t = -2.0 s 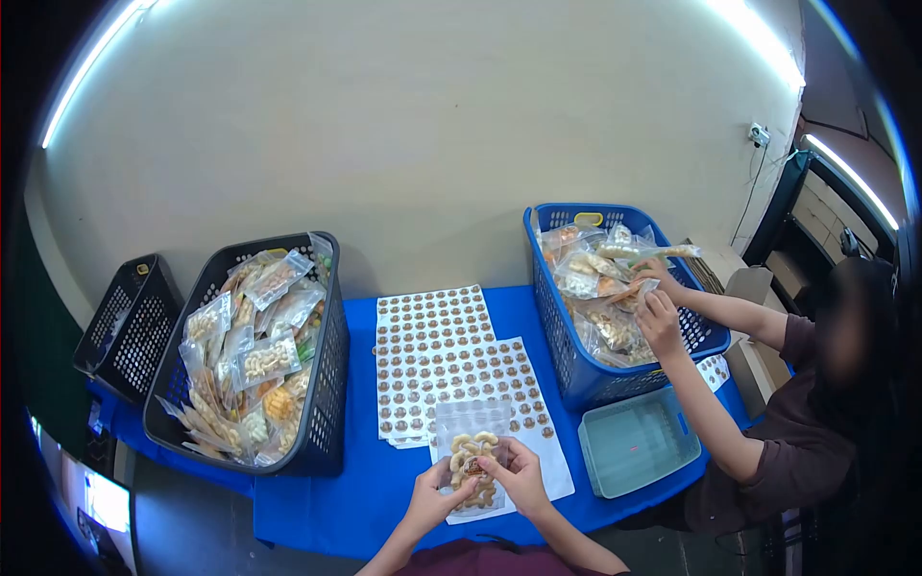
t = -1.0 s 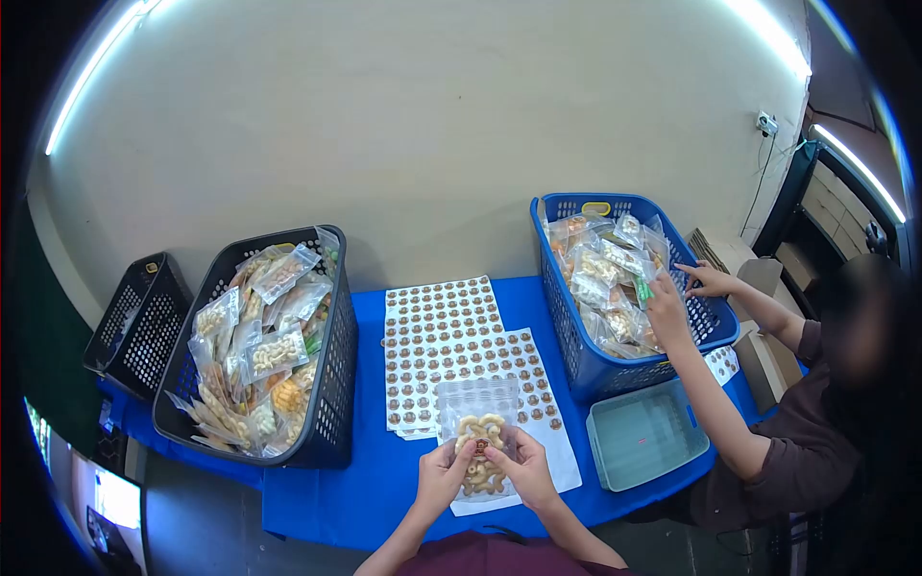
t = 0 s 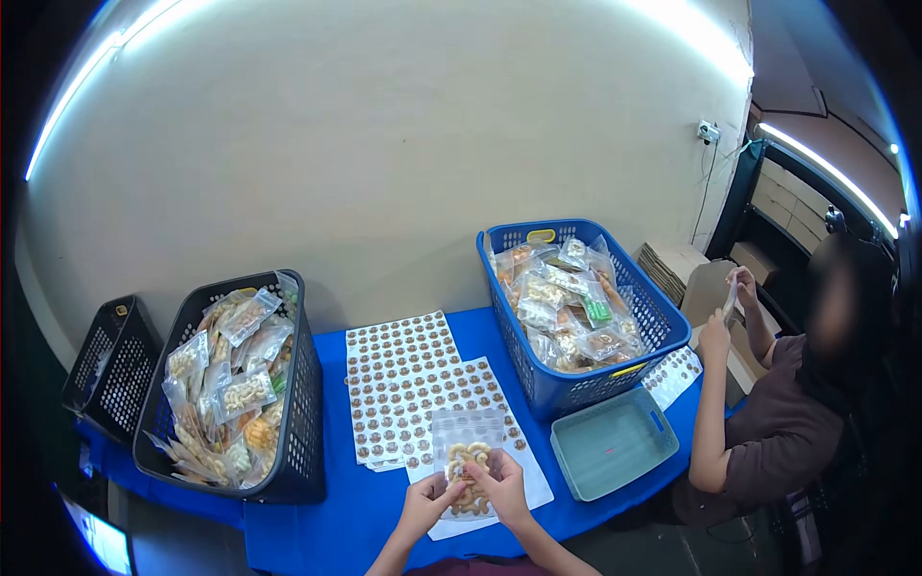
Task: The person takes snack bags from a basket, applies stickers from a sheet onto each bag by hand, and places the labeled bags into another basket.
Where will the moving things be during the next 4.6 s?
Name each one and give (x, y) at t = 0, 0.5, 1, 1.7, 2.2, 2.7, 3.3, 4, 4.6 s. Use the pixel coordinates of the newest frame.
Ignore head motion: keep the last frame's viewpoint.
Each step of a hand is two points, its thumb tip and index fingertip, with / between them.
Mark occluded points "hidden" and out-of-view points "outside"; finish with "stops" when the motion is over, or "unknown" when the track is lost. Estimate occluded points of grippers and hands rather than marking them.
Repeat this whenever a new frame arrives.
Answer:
clear bag of pale curved snacks: (470, 464) (475, 469) (521, 461) (574, 449) (599, 437) (605, 437) (603, 463) (566, 463) (609, 474)
left hand: (463, 484)/(461, 483) (468, 479)/(467, 486) (512, 466)/(509, 468) (572, 448)/(569, 449) (595, 450)/(588, 446) (600, 451)/(594, 447) (608, 436)/(606, 437) (558, 434)/(553, 440) (601, 452)/(603, 449)
right hand: (471, 465)/(472, 457) (478, 479)/(480, 463) (530, 468)/(525, 454) (580, 448)/(570, 441) (609, 440)/(598, 430) (616, 444)/(601, 434) (616, 446)/(616, 448) (603, 474)/(597, 475) (620, 453)/(619, 451)

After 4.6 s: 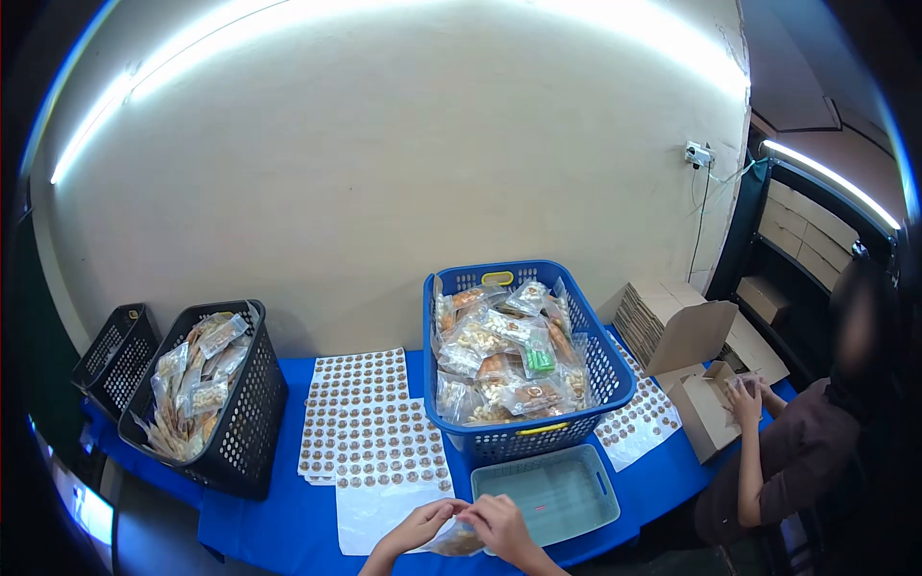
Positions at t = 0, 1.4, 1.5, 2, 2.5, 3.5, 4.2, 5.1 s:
clear bag of pale curved snacks: (455, 534) (422, 494) (435, 479) (413, 467) (549, 381) (530, 370) stops
clear bag of orange ball snacks: hidden hidden hidden hidden hidden hidden (161, 398) (332, 473)
left hand: (454, 510)/(468, 508) (387, 470)/(402, 470) (406, 473)/(406, 460) (407, 493)/(413, 480) (362, 498)/(368, 483) (147, 426)/(149, 419) (140, 409)/(140, 401) (285, 473)/(293, 465)
right hand: (463, 518)/(466, 516) (448, 528)/(443, 506) (464, 509)/(460, 496) (446, 511)/(451, 494) (507, 422)/(500, 413) (441, 514)/(448, 500) (429, 520)/(433, 510) (357, 489)/(358, 483)

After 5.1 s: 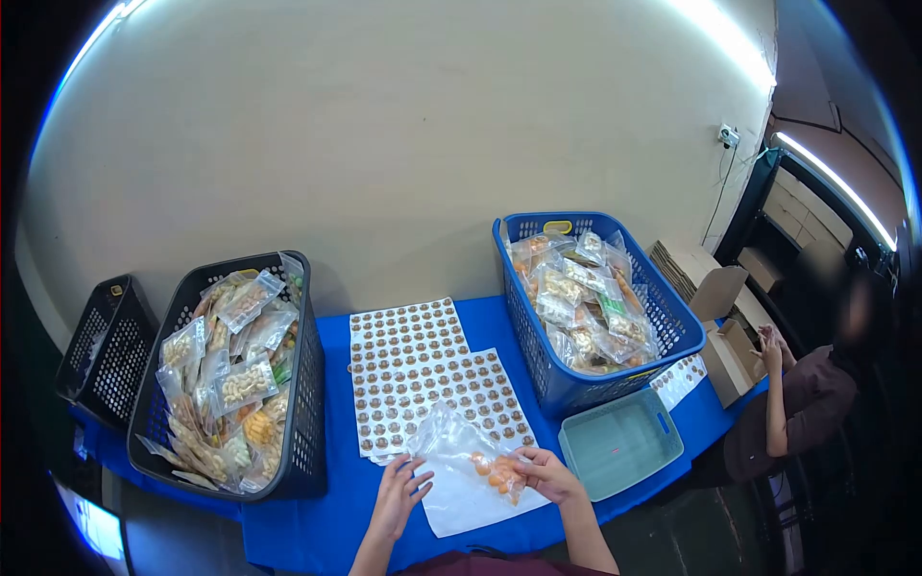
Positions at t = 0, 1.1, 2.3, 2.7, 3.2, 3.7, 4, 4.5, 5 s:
clear bag of orange ball snacks: (473, 455) (425, 483) (381, 465) (382, 474) (383, 478) (385, 481) (403, 466) (435, 460) (441, 464)
round brown sticker: (527, 440) (527, 440) (527, 440) (526, 440) (527, 441) (524, 448) (499, 442) (450, 464) (445, 474)
left hand: (408, 471)/(406, 457) (429, 484)/(438, 481) (388, 470)/(389, 459) (390, 479)/(390, 468) (391, 482)/(393, 471) (394, 485)/(395, 475) (402, 470)/(407, 459) (424, 464)/(439, 462) (430, 467)/(447, 465)
right hand: (516, 465)/(508, 459) (458, 499)/(456, 516) (524, 446)/(531, 435) (526, 446)/(530, 436) (526, 449)/(530, 440) (526, 450)/(527, 448) (509, 439)/(504, 439) (459, 465)/(454, 460) (454, 472)/(459, 448)

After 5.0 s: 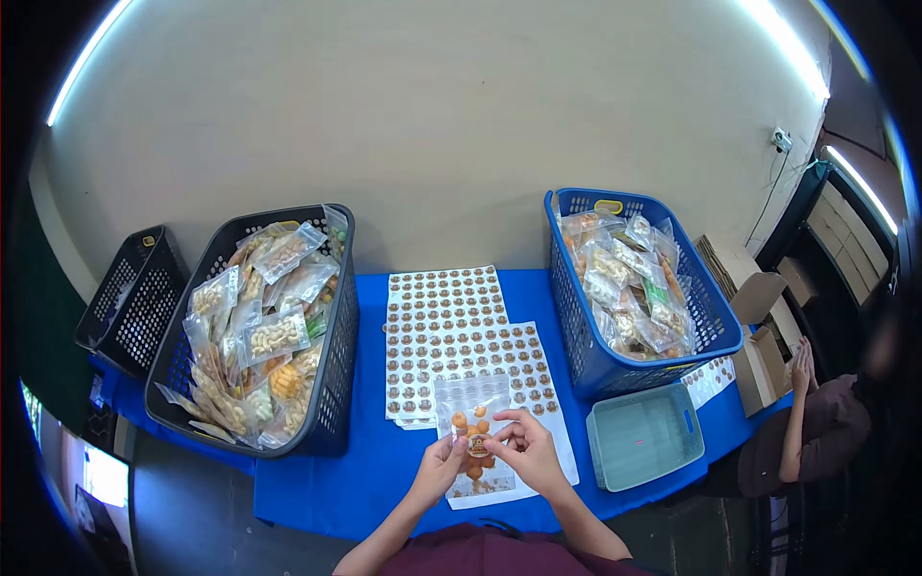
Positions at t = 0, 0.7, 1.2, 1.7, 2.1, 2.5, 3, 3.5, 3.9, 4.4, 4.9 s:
clear bag of orange ball snacks: (474, 435) (468, 434) (469, 435) (472, 432) (478, 438) (466, 435) (468, 437) (481, 440) (474, 439) (497, 446) (519, 460)
round brown sticker: (478, 446) (468, 443) (470, 441) (476, 444) (482, 448) (475, 445) (474, 446) (484, 444) (481, 448) (505, 456) (535, 473)
left hand: (463, 437)/(478, 437) (467, 448)/(470, 436) (468, 447)/(471, 434) (459, 437)/(472, 435) (478, 452)/(482, 441) (463, 447)/(468, 438) (457, 440)/(467, 434) (481, 454)/(484, 437) (468, 450)/(472, 440) (482, 444)/(492, 443) (517, 463)/(520, 456)
right hand: (488, 444)/(496, 420) (477, 441)/(486, 412) (481, 439)/(478, 430) (488, 442)/(481, 428) (489, 437)/(486, 433) (484, 437)/(482, 431) (481, 447)/(481, 439) (487, 435)/(486, 430) (486, 440)/(483, 430) (510, 452)/(506, 435) (522, 483)/(531, 462)

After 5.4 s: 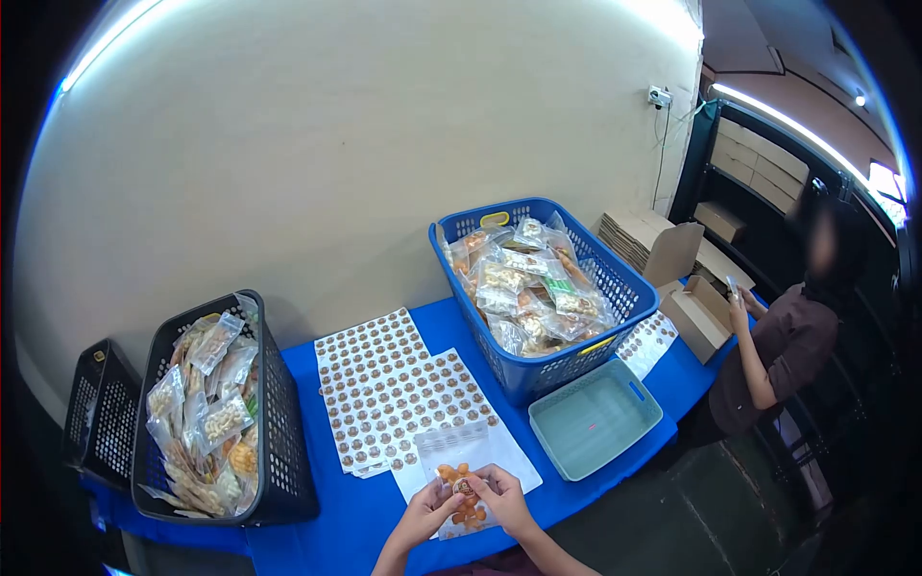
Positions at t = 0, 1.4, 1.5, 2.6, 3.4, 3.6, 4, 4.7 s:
clear bag of orange ball snacks: (458, 481) (491, 459) (493, 458) (535, 475) (424, 453) (463, 473) (509, 444) (523, 398)
left hand: (462, 497)/(460, 479) (520, 426)/(516, 431) (507, 428)/(508, 429) (571, 433)/(566, 430) (418, 445)/(434, 452) (448, 439)/(462, 443) (503, 424)/(524, 407) (533, 445)/(527, 433)
right hand: (474, 479)/(468, 480) (526, 434)/(524, 430) (530, 440)/(529, 440) (578, 432)/(581, 431) (589, 448)/(594, 451) (580, 442)/(577, 452) (585, 436)/(584, 451) (581, 409)/(577, 425)

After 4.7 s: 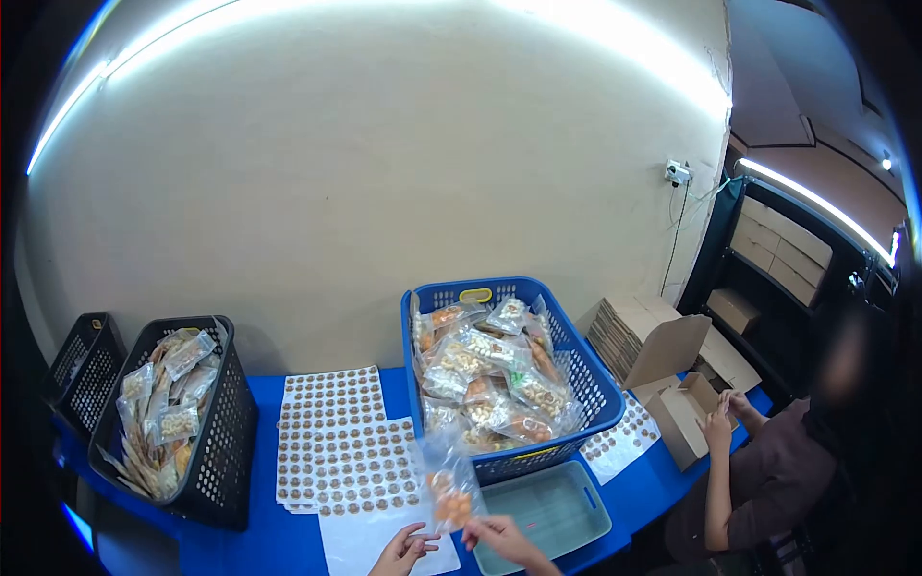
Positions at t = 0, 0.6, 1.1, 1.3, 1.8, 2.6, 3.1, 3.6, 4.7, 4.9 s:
clear bag of orange ball snacks: (449, 487) (504, 430) stops
clear bag of small cream puffs: hidden hidden hidden hidden hidden (181, 434) (311, 510) (276, 514) (252, 504) (255, 507)
left hand: (418, 539)/(425, 525) (347, 541)/(354, 532) (169, 452)/(172, 443) (139, 446)/(140, 440) (112, 459)/(100, 449) (166, 468)/(164, 449) (256, 537)/(250, 505) (267, 521)/(280, 520) (251, 512)/(258, 508) (253, 515)/(259, 510)
right hand: (473, 523)/(467, 536) (457, 495)/(456, 506) (448, 544)/(474, 524) (438, 554)/(457, 536) (401, 534)/(409, 522) (325, 541)/(339, 511) (309, 526)/(305, 522) (285, 537)/(288, 549) (314, 517)/(324, 511) (325, 524)/(329, 501)

